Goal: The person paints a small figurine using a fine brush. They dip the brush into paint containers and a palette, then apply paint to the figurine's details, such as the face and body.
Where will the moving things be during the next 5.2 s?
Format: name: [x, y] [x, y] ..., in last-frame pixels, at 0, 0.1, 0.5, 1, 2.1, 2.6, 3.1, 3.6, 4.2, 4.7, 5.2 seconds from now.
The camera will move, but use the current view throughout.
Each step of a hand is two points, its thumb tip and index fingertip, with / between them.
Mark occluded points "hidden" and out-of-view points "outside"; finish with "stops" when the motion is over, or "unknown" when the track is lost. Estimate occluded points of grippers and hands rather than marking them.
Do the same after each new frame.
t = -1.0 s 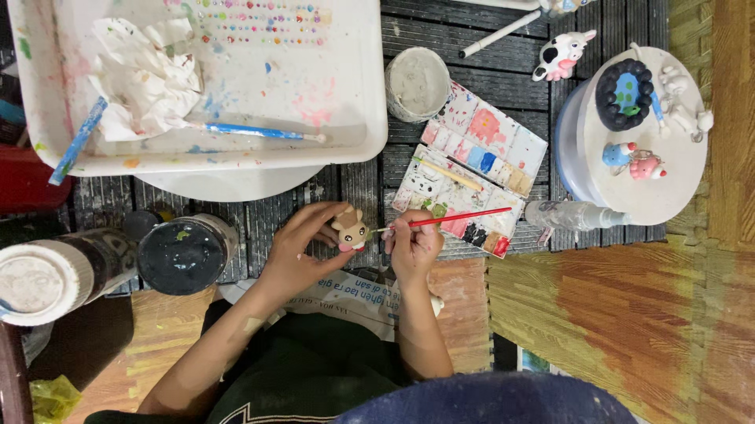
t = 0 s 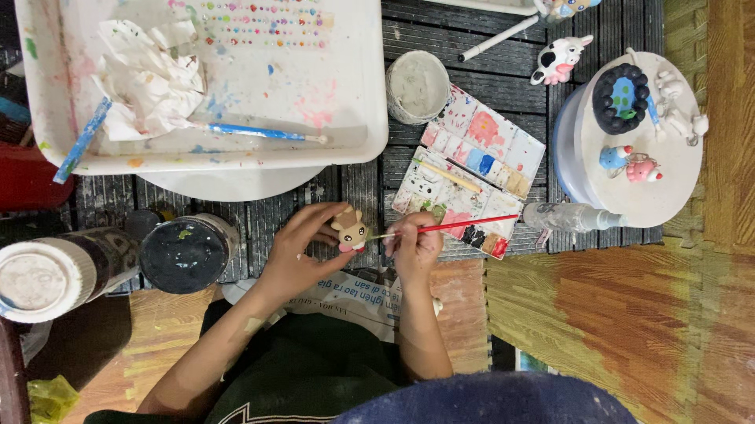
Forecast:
red fine paintbrush: [445, 226] [442, 227] [439, 223] [440, 223] [441, 228] [440, 226] [442, 223] [449, 228] [520, 245] [503, 237] [444, 255]
left hand: [352, 253]/[348, 205] [351, 253]/[347, 203] [352, 253]/[347, 203] [351, 254]/[347, 205] [353, 255]/[348, 205] [352, 254]/[348, 205] [352, 255]/[349, 208] [352, 256]/[348, 207] [348, 251]/[343, 197] [347, 249]/[340, 197] [345, 247]/[334, 194]
right hand: [411, 221]/[407, 223] [408, 222]/[404, 226] [402, 221]/[398, 225] [402, 219]/[400, 223] [403, 223]/[399, 227] [401, 221]/[397, 227] [404, 217]/[399, 224] [419, 219]/[412, 224] [478, 224]/[481, 228] [471, 219]/[470, 221] [409, 238]/[410, 237]

